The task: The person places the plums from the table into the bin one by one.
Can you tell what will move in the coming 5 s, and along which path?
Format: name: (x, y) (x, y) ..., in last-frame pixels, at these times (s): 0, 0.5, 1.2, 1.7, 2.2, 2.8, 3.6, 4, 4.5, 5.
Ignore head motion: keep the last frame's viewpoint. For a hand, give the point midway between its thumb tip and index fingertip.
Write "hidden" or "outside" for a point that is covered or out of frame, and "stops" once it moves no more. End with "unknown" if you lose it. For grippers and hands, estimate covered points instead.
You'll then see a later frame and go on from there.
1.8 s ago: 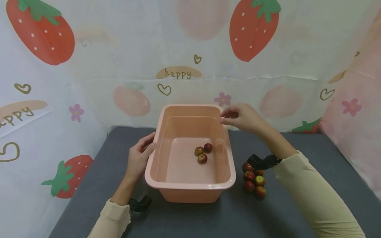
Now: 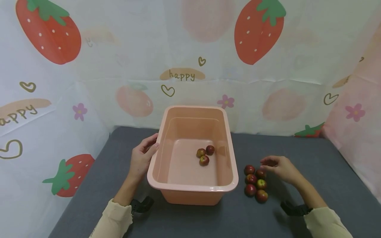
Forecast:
dark red plum: (261, 174) (261, 174) (260, 173) (261, 174) (260, 173) (264, 165) (262, 145) (256, 135) (246, 123) (239, 118)
right hand: (253, 162) (253, 168) (253, 168) (253, 169) (252, 167) (256, 159) (255, 141) (250, 131) (241, 122) (235, 117)

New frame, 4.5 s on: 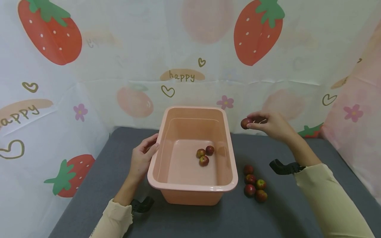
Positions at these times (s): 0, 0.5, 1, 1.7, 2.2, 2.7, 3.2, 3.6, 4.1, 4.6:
dark red plum: (246, 124) (239, 118) (231, 114) (208, 113) (196, 119) (198, 126) (195, 133) (197, 137) (181, 169) (181, 169)
right hand: (240, 123) (234, 117) (225, 114) (203, 114) (190, 121) (191, 128) (188, 136) (191, 138) (192, 139) (189, 135)

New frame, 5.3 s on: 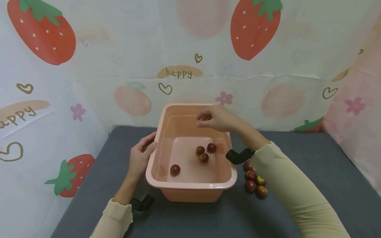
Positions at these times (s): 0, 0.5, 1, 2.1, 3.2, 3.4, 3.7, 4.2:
right hand: (195, 124) (209, 125) (223, 130) (249, 151) (253, 174) (252, 179) (253, 184) (250, 188)

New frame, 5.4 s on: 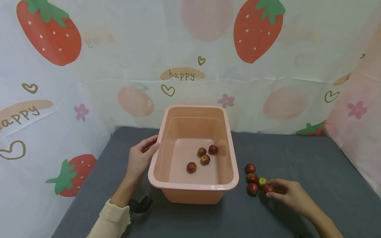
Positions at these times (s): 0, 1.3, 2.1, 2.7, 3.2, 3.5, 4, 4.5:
orange-red plum: (268, 189) (270, 141) (246, 114) (228, 109) (215, 106) (207, 108) (199, 115) (193, 124)
right hand: (257, 185) (262, 139) (238, 114) (222, 110) (209, 107) (202, 109) (192, 117) (188, 125)

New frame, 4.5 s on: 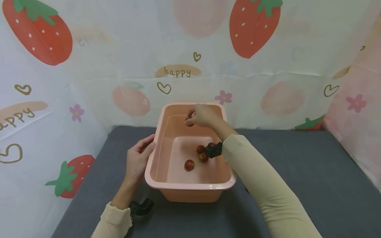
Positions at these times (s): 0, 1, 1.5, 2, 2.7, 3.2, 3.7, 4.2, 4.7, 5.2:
orange-red plum: (190, 122) (194, 137) (173, 162) (173, 162) (173, 162) (173, 162) (173, 162) hidden hidden hidden
right hand: (185, 123) (189, 137) (186, 131) (190, 116) (220, 119) (246, 133) (259, 146) (257, 158) (255, 168) (253, 175)

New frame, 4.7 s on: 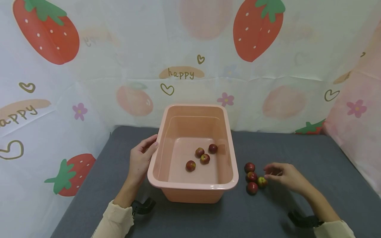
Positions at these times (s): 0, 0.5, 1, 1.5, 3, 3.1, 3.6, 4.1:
yellow-green and red plum: (262, 182) (262, 181) (261, 181) (261, 181) (267, 171) (268, 168) (273, 150) (267, 133)
right hand: (256, 170) (253, 177) (252, 178) (252, 178) (258, 167) (259, 164) (264, 147) (258, 132)

